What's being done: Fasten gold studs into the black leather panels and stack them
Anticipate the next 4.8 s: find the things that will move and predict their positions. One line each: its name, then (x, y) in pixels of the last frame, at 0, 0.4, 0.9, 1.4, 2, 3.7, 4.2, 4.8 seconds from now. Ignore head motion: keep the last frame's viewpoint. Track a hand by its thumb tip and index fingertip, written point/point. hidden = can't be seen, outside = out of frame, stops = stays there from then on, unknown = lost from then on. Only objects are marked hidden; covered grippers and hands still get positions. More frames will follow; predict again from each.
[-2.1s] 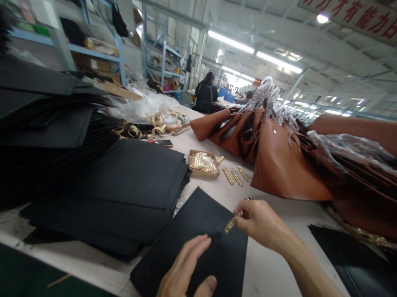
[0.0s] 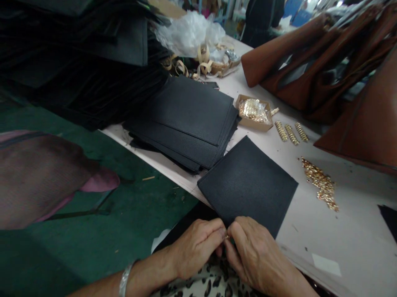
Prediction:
black leather panel: (248, 186) (248, 186) (248, 186) (245, 183) (247, 194) hidden (259, 190) (260, 193)
strip of gold studs: (226, 236) (225, 240) (222, 238) (199, 223) (221, 213) hidden (255, 225) (254, 231)
left hand: (226, 230)/(222, 253) (225, 231)/(220, 253) (223, 226)/(219, 247) (216, 224)/(210, 224) (240, 214)/(236, 213) unknown
right hand: (231, 239)/(232, 248) (228, 241)/(230, 250) (225, 247)/(226, 248) (239, 220)/(234, 218) (247, 197)/(246, 200) unknown

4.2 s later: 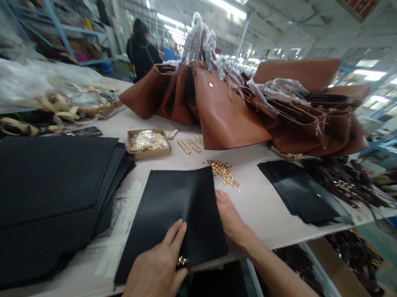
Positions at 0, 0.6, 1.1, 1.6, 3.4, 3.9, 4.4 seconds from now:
black leather panel: (177, 219) (180, 219) (174, 218) (167, 219) (199, 222) (361, 187) (282, 201)
strip of gold studs: (182, 262) (181, 271) (184, 273) (139, 281) hidden hidden (172, 265)
small gold stud: hidden (221, 182) (188, 220) (176, 231) hidden (353, 184) (288, 200)
left hand: (170, 262)/(185, 226) (181, 271)/(185, 230) (188, 276)/(185, 237) (184, 270)/(184, 245) unknown
right hand: (208, 206)/(204, 201) (227, 187)/(228, 188) (192, 218)/(192, 219) (184, 227)/(181, 233) (228, 220)/(224, 198) (356, 182)/(351, 178) unknown

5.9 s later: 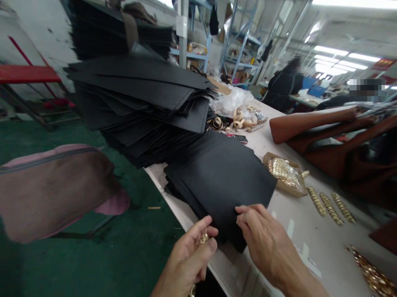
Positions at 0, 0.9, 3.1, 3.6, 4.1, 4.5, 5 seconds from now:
black leather panel: (231, 186) (274, 290) hidden outside outside outside outside
strip of gold studs: (203, 240) outside hidden outside outside outside outside
small gold stud: hidden hidden hidden (370, 281) outside outside outside
left hand: (212, 236)/(210, 224) outside unknown
right hand: (244, 222)/(237, 229) outside outside (378, 289)/(369, 285) outside outside outside

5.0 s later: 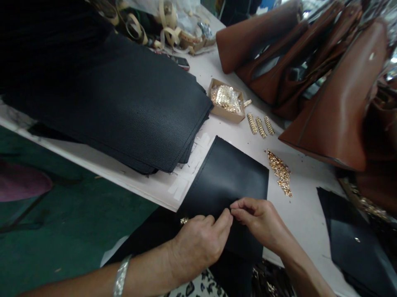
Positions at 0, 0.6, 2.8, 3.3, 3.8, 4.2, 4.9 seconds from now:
black leather panel: (228, 196) (225, 187) hidden outside outside outside hidden
strip of gold studs: (184, 221) (185, 222) hidden hidden (213, 260) (215, 236) (140, 219)
small gold stud: (231, 210) (230, 209) (339, 249) outside hidden hidden hidden
right hand: (233, 210)/(230, 213) (231, 207)/(233, 212) (376, 294)/(333, 274) outside (314, 255)/(309, 244) (226, 242)/(210, 247) unknown

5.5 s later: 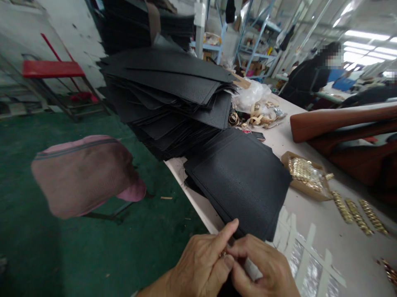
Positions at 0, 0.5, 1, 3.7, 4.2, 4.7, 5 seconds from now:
black leather panel: (243, 180) (240, 177) (248, 231) outside outside outside outside
strip of gold studs: (224, 254) (210, 233) (212, 256) outside outside outside outside
left hand: (229, 258)/(239, 223) (224, 225)/(222, 211) (239, 259)/(241, 257) outside unknown
right hand: (241, 257)/(233, 262) (252, 198)/(253, 201) (263, 258)/(254, 249) unknown

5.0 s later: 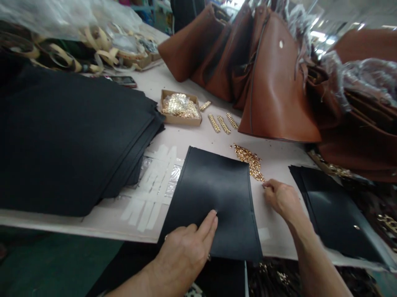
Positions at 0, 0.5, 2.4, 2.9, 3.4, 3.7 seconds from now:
black leather panel: (214, 202) (211, 204) (212, 204) (389, 230) (384, 225) (384, 225)
strip of gold studs: (208, 257) (169, 237) hidden hidden (210, 244) (198, 245)
small gold stud: (264, 186) (221, 213) (214, 213) (339, 223) hidden hidden
left hand: (197, 242)/(215, 221) (200, 240)/(217, 220) (194, 244)/(216, 238) unknown
right hand: (268, 188)/(264, 186) (221, 215)/(222, 213) (250, 213)/(246, 198) outside/(372, 214) unknown

